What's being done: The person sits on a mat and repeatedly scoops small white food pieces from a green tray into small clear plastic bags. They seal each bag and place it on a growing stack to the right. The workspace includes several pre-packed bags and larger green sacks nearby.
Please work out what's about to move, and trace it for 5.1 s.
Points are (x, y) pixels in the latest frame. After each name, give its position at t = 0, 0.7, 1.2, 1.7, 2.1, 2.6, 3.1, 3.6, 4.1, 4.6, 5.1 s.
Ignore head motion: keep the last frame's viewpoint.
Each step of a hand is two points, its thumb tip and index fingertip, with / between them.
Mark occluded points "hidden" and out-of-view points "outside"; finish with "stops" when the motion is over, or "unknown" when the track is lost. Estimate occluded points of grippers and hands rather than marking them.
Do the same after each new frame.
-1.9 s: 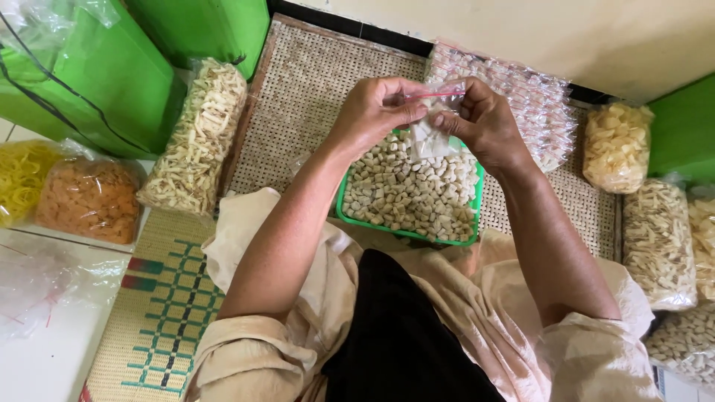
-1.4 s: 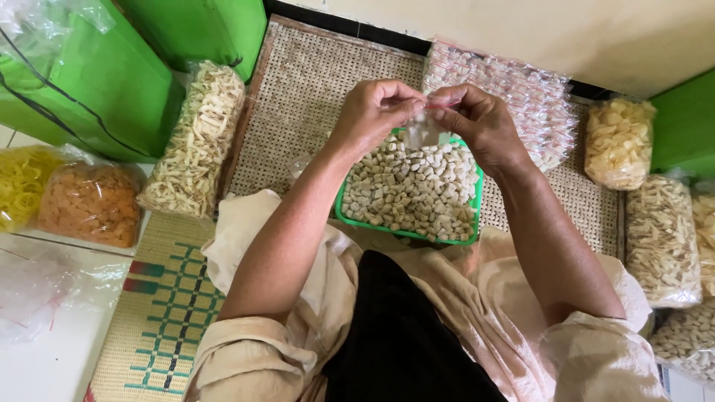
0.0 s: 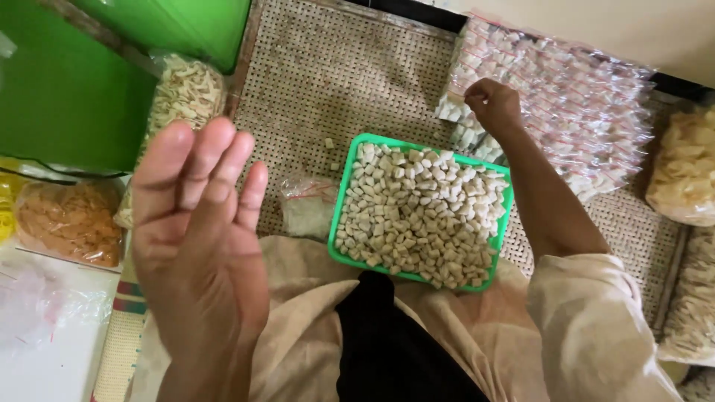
left hand: (224, 189)/(178, 134) (220, 195)/(179, 148) (219, 199)/(182, 152) (224, 193)/(190, 145) (199, 195)/(150, 138) (288, 170)/(283, 141) (323, 206)/(289, 191) (321, 205)/(297, 195) (313, 203)/(305, 200) (317, 206)/(299, 188) (317, 208)/(299, 188)
right hand: (468, 98)/(467, 95) (459, 98)/(456, 99) (455, 102)/(455, 101) (467, 104)/(464, 85) (518, 152)/(513, 141) (664, 277)/(663, 269) (655, 308)/(650, 285) (657, 302)/(649, 284) (642, 301)/(630, 285) (642, 304)/(627, 286) (637, 300)/(624, 282)

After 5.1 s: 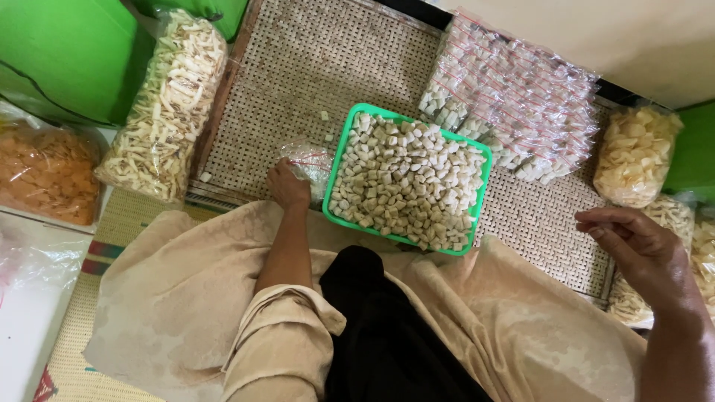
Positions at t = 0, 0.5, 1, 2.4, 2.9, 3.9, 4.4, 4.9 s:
small clear zip bag with red seal: hidden (303, 161) (302, 161) (440, 206) (474, 190) (438, 180) (414, 124) (411, 121)
left hand: (306, 183)/(290, 163) (302, 170)/(298, 170) (307, 171)/(306, 172) (462, 214)/(438, 191) (451, 205)/(441, 196) (426, 176)/(423, 177) (398, 126)/(392, 117) (393, 117)/(387, 118)
right hand: (597, 233)/(587, 221) (598, 234)/(586, 220) (595, 238)/(582, 223) (465, 225)/(458, 215) (490, 197)/(496, 186) (449, 191)/(444, 181) (348, 214)/(341, 191) (347, 207)/(346, 189)

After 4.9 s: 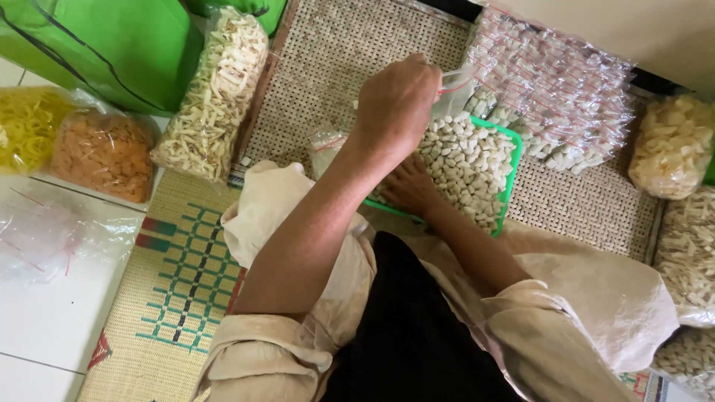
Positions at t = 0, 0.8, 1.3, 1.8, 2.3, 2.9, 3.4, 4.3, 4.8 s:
small clear zip bag with red seal: (452, 93) (455, 92) (453, 92) (455, 92) (448, 94) (454, 101) (461, 142) (470, 163) (479, 139)
left hand: (435, 89)/(430, 91) (436, 96)/(427, 88) (437, 95)/(427, 87) (433, 92)/(430, 91) (427, 95)/(422, 85) (428, 93)/(423, 119) (441, 143)/(439, 151) (451, 158)/(454, 158) (454, 139)/(453, 140)
right hand: (380, 189)/(379, 172) (405, 149)/(404, 143) (418, 162)/(417, 156) (425, 187)/(425, 181) (400, 156)/(401, 153) (428, 146)/(424, 145) (505, 162)/(503, 150) (482, 158)/(483, 147) (491, 169)/(491, 143)

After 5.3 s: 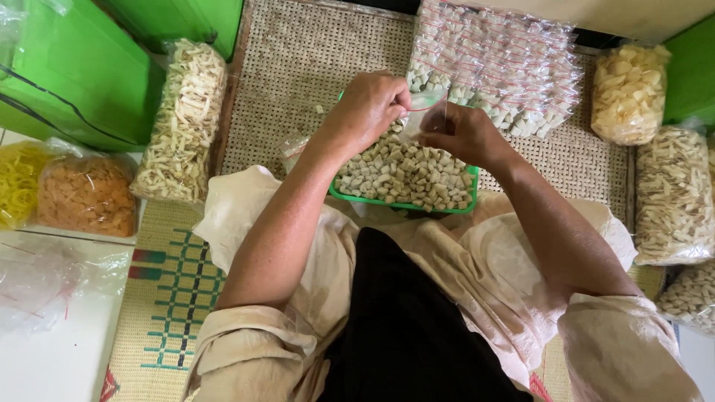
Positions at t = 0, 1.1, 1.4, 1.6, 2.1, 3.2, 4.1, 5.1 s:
small clear zip bag with red seal: (423, 115) (424, 117) (423, 109) (423, 106) (412, 102) (402, 96) (406, 109) (400, 120)
left hand: (404, 110)/(403, 112) (409, 107)/(407, 107) (407, 104)/(407, 104) (405, 101)/(405, 101) (392, 94)/(390, 101) (386, 91)/(383, 99) (397, 109)/(395, 109) (399, 112)/(393, 104)
right hand: (419, 143)/(426, 131) (407, 138)/(406, 117) (413, 129)/(401, 118) (408, 130)/(402, 123) (409, 130)/(404, 105) (415, 125)/(421, 131) (427, 91)/(400, 95) (414, 119)/(394, 107)

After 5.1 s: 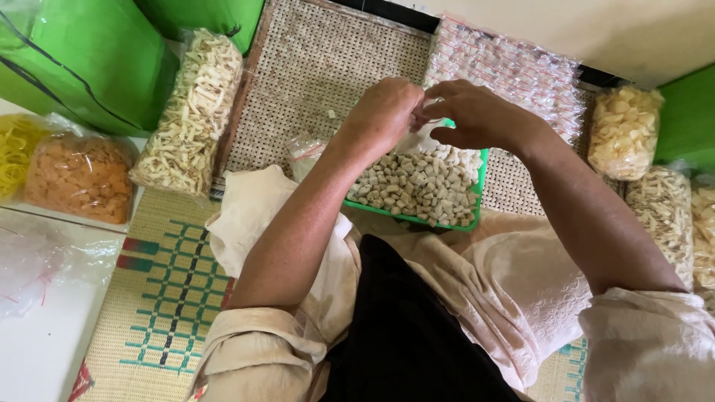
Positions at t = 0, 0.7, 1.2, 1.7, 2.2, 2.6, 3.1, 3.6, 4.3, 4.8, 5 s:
small clear zip bag with red seal: (420, 134) (428, 98) (438, 88) (439, 87) (449, 86) (443, 85) (443, 97) (414, 128) (411, 129) (415, 98) (414, 100)
left hand: (420, 126)/(415, 117) (416, 117)/(419, 53) (434, 105)/(428, 95) (432, 103)/(435, 91) (433, 102)/(435, 89) (433, 99)/(431, 88) (428, 100)/(434, 55) (420, 141)/(412, 110) (406, 105)/(403, 113) (404, 99)/(394, 101) (405, 106)/(396, 99)
right hand: (434, 135)/(416, 121) (438, 105)/(433, 104) (442, 101)/(438, 83) (440, 99)/(451, 78) (449, 102)/(455, 82) (452, 101)/(453, 84) (454, 105)/(454, 102) (423, 136)/(419, 128) (435, 123)/(415, 112) (398, 152)/(394, 144) (398, 144)/(401, 148)

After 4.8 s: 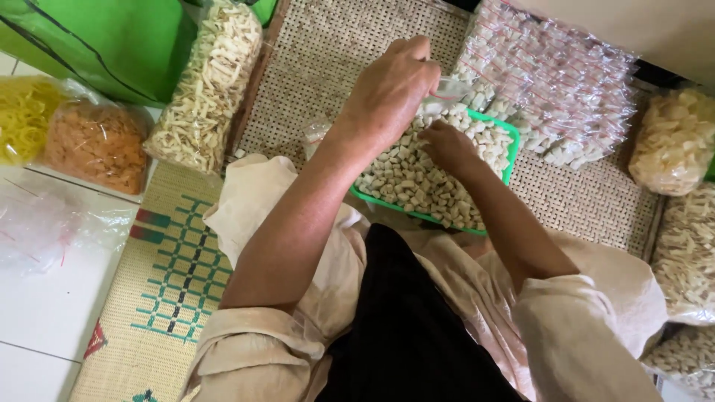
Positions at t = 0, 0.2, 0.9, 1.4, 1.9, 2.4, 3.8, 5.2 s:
small clear zip bag with red seal: (445, 96) (444, 99) (459, 126) (463, 139) (474, 126) (472, 129) (475, 117) (460, 130)
small white food piece: hidden hidden (534, 100) (476, 121) hidden hidden hidden hidden
left hand: (433, 96)/(421, 98) (433, 104)/(424, 97) (460, 127)/(448, 118) (450, 133)/(451, 132) (457, 123)/(457, 119) (463, 125)/(462, 122) (455, 112)/(452, 111) (442, 132)/(441, 129)
right hand: (420, 147)/(417, 137) (422, 138)/(424, 143) (540, 105)/(548, 100) (488, 129)/(486, 121) (485, 152)/(492, 130) (472, 143)/(476, 118) (454, 173)/(455, 156) (512, 111)/(526, 96)

